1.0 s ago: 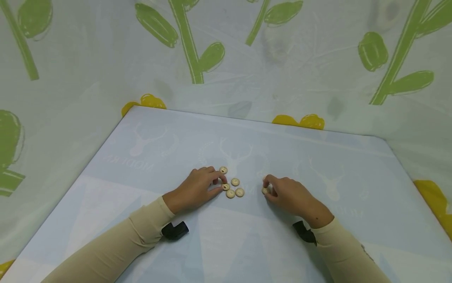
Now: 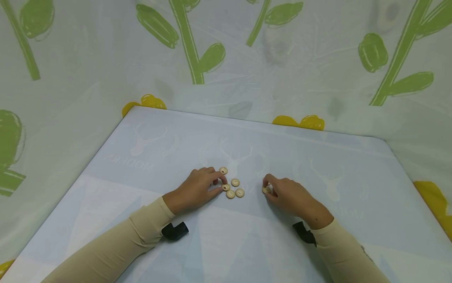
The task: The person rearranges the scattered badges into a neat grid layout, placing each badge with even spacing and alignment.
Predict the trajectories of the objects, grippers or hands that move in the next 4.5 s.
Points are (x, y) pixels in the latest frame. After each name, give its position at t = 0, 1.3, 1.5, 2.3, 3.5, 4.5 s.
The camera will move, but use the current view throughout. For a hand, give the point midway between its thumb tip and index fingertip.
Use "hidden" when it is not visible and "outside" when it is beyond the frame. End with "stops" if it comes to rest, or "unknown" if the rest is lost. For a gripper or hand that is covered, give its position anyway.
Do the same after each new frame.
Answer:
round wooden badge: (239, 193) (239, 193) (239, 193) (239, 193) (240, 193) (245, 203)
right hand: (264, 193) (251, 199) (249, 199) (242, 201) (241, 201) (243, 207)

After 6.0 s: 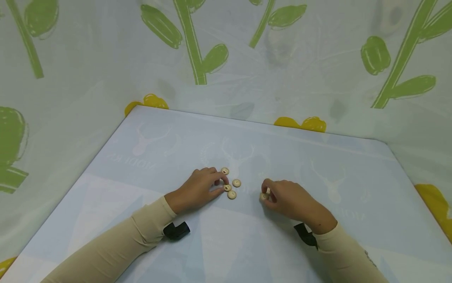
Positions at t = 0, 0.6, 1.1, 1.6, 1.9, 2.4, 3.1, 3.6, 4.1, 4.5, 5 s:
round wooden badge: (264, 197) (273, 194) (277, 193) (278, 193) (278, 193) (279, 193) (278, 193) hidden hidden hidden hidden
right hand: (264, 198) (271, 196) (276, 195) (276, 196) (277, 196) (277, 196) (274, 191) (270, 192) (265, 194) (258, 196) (241, 190)

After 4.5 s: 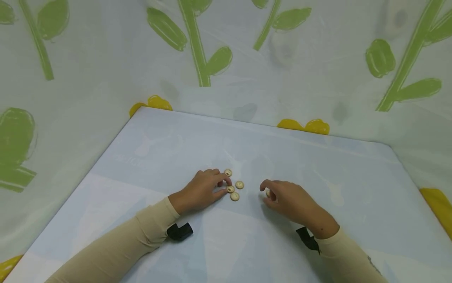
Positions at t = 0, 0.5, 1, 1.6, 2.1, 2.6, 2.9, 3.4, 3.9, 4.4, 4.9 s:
round wooden badge: (239, 185) (239, 185) (239, 185) (239, 184) (238, 184) (239, 186) (240, 187) (241, 188) (251, 189) (265, 192) (278, 193)
right hand: (261, 197) (244, 192) (240, 189) (237, 190) (237, 188) (238, 189) (238, 190) (239, 191) (250, 191) (265, 195) (278, 197)

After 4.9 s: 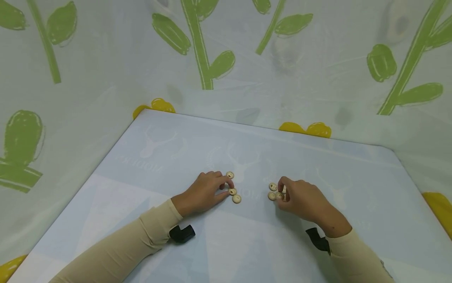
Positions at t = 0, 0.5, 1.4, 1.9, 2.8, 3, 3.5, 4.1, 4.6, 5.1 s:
round wooden badge: (280, 196) (288, 198) (294, 202) stops
right hand: (279, 199) (287, 201) (293, 206) (295, 207) (292, 202) (290, 200) (281, 201) (254, 196) (240, 198) (237, 200)

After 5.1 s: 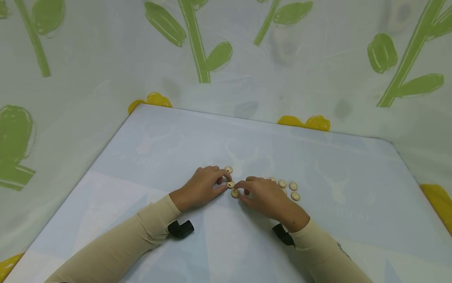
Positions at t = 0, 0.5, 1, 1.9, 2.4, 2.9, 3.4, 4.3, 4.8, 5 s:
round wooden badge: (235, 193) (235, 193) (235, 193) (239, 195) (240, 197) (242, 197) (255, 199) (269, 199) stops
right hand: (236, 196) (233, 199) (233, 200) (236, 201) (237, 199) (241, 199) (253, 201) (268, 201) stops

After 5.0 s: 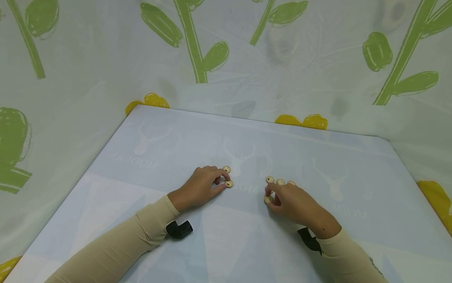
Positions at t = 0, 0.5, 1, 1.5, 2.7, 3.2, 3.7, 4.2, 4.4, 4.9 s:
right hand: (267, 202) (268, 202) (267, 202) (267, 203) (258, 184) (243, 174) (233, 171) (227, 172) (224, 172) (223, 174)

